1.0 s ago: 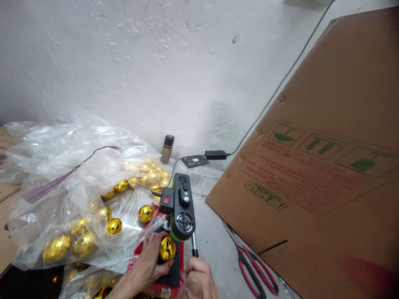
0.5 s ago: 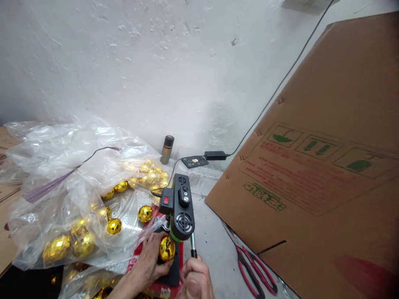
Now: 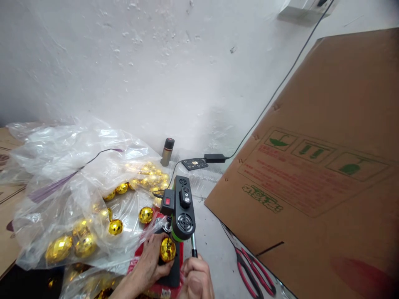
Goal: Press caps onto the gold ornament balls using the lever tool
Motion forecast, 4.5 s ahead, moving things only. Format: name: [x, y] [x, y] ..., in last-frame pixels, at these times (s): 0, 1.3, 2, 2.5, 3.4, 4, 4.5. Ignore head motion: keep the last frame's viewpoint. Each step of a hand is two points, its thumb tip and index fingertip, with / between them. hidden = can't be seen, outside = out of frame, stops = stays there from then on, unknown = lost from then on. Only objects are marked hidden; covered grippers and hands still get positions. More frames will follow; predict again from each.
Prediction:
gold ornament ball: [146, 215] [146, 215] [146, 217] [157, 243] [167, 250] stops
left hand: [166, 261]/[168, 238] [135, 281]/[139, 262] [152, 212]/[152, 210] [159, 247]/[157, 230] [167, 261]/[168, 242] [167, 261]/[170, 241] [168, 262]/[170, 239]
right hand: [198, 276]/[181, 284] [199, 257]/[186, 279] [197, 263]/[186, 283] [202, 250]/[193, 272] [202, 273]/[185, 285] [194, 275]/[179, 286] [196, 277]/[183, 286]

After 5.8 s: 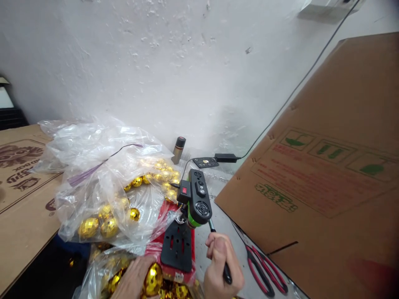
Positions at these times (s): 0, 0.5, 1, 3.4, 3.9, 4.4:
gold ornament ball: [134, 214] [134, 214] [156, 216] hidden hidden hidden
clear plastic bag with purple string: [108, 202] [108, 202] [108, 202] [118, 199] [121, 207] [124, 217]
left hand: [156, 292]/[157, 259] [134, 215]/[134, 211] [158, 210]/[158, 205] [89, 189]/[76, 188] unknown
right hand: [217, 238]/[205, 250] [213, 242]/[204, 254] [215, 243]/[205, 258] [100, 221]/[118, 193] unknown

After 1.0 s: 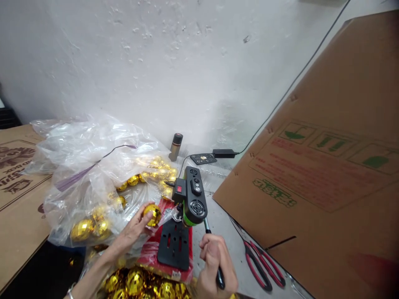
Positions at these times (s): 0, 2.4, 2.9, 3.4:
clear plastic bag with purple string: [102, 202] [113, 199] [116, 207] [120, 216]
left hand: [153, 209]/[154, 204] [83, 190]/[69, 189] unknown
right hand: [210, 243]/[200, 258] [95, 222]/[112, 193] unknown

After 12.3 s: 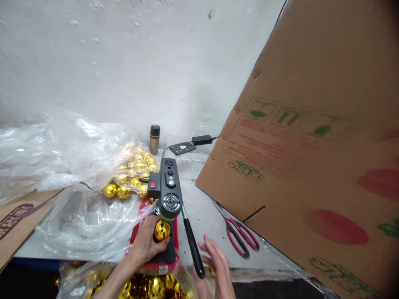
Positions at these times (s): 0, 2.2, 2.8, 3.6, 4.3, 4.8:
black and green lever press: [170, 193] [178, 198] [176, 194] stops
gold ornament ball: [162, 230] [164, 231] [150, 266] hidden hidden hidden
gold ornament ball: [123, 192] [123, 192] [123, 192] [135, 212] [158, 229] [162, 232]
left hand: [164, 238]/[165, 221] [165, 242]/[167, 224] [153, 265]/[151, 236] [136, 205]/[136, 203] [159, 236]/[158, 219] [163, 240]/[165, 223]

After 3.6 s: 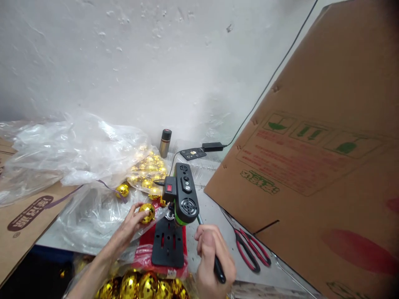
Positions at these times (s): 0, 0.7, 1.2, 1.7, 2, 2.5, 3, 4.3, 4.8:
gold ornament ball: [147, 213] [167, 232] [171, 236] [171, 237] [171, 238] [172, 237] [172, 236] hidden hidden
gold ornament ball: [123, 190] [123, 190] [123, 190] [123, 190] [123, 190] [123, 190] [123, 190] [128, 191] [149, 228]
left hand: [147, 206]/[146, 204] [168, 240]/[167, 223] [171, 244]/[173, 227] [171, 247]/[173, 231] [171, 248]/[173, 231] [171, 248]/[173, 231] [172, 246]/[175, 227] [132, 198]/[131, 185] [149, 219]/[151, 223]
right hand: [207, 232]/[197, 252] [205, 236]/[195, 253] [207, 237]/[194, 253] [204, 253]/[189, 266] [201, 255]/[187, 264] [200, 255]/[188, 264] [199, 256]/[186, 263] [200, 243]/[190, 260] [202, 241]/[194, 259]

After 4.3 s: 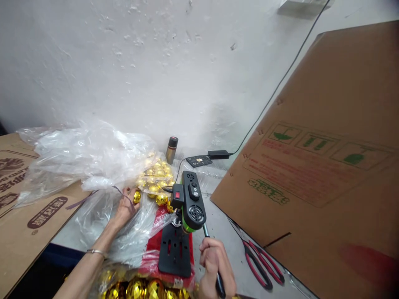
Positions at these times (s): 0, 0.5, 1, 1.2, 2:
gold ornament ball: [135, 196] [157, 234] [172, 241] [173, 237] [179, 244]
left hand: [139, 203]/[138, 190] [156, 225]/[158, 229] [175, 249]/[170, 233] [174, 245]/[171, 227] [178, 258]/[180, 237]

